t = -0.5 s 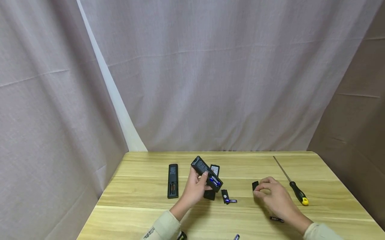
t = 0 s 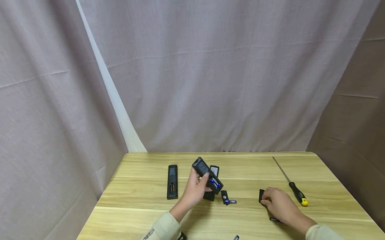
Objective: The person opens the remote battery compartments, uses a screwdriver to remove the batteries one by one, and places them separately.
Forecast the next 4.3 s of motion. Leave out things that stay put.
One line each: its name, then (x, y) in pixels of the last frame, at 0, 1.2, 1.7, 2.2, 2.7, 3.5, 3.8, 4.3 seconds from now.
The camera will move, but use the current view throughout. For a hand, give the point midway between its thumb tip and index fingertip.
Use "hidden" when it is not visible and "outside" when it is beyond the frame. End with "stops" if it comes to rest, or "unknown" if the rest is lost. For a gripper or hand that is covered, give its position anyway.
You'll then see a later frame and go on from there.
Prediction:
black battery cover: (262, 195) (270, 195) stops
black and yellow screwdriver: (291, 183) (291, 183) (291, 183) (291, 183) (291, 183) (290, 183) (290, 182) (278, 178)
blue battery: (215, 184) (212, 184) (211, 182) (210, 182) (210, 183) (209, 181) stops
blue battery: (217, 182) (214, 182) (213, 180) (212, 180) (212, 181) (211, 179) stops
right hand: (266, 201) (278, 202) (278, 196) (283, 193) (294, 184) (301, 193) (301, 191) (290, 186)

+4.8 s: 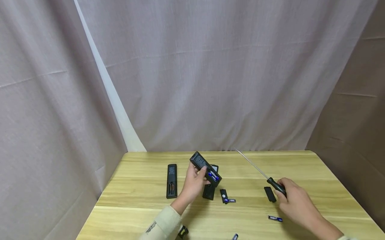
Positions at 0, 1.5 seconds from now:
black remote control: (206, 169) (209, 158)
black and yellow screwdriver: (269, 179) (255, 189)
blue battery: (213, 177) (216, 166)
blue battery: (215, 175) (217, 163)
left hand: (210, 163) (214, 153)
right hand: (281, 188) (269, 197)

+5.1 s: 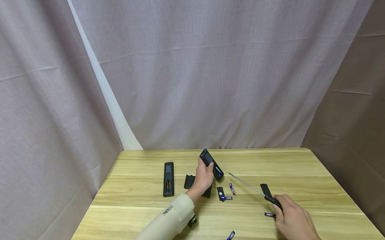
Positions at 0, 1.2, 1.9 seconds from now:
black remote control: (212, 165) (204, 163) (201, 159)
black and yellow screwdriver: (265, 196) (257, 194) (253, 190)
blue battery: (219, 171) (213, 167) (210, 164)
left hand: (217, 158) (209, 157) (205, 155)
right hand: (278, 201) (269, 199) (266, 195)

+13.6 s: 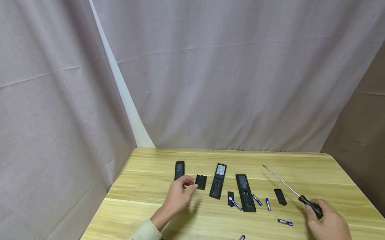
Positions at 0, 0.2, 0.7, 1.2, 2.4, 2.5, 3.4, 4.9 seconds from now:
black and yellow screwdriver: (300, 197) (302, 197) (303, 199) (298, 200) (296, 188) (296, 187) (306, 187) (306, 187)
left hand: (203, 181) (197, 180) (194, 183) (192, 183) (193, 184) (193, 184) (195, 185) (190, 184)
right hand: (312, 201) (314, 202) (317, 207) (308, 206) (301, 191) (302, 191) (312, 192) unknown

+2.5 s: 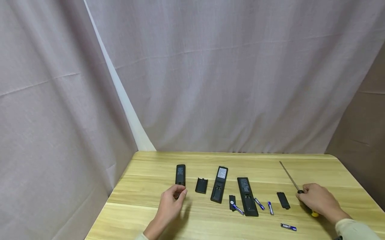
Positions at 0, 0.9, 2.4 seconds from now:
black and yellow screwdriver: (299, 191) (309, 191) (309, 191)
right hand: (306, 194) (316, 195) unknown

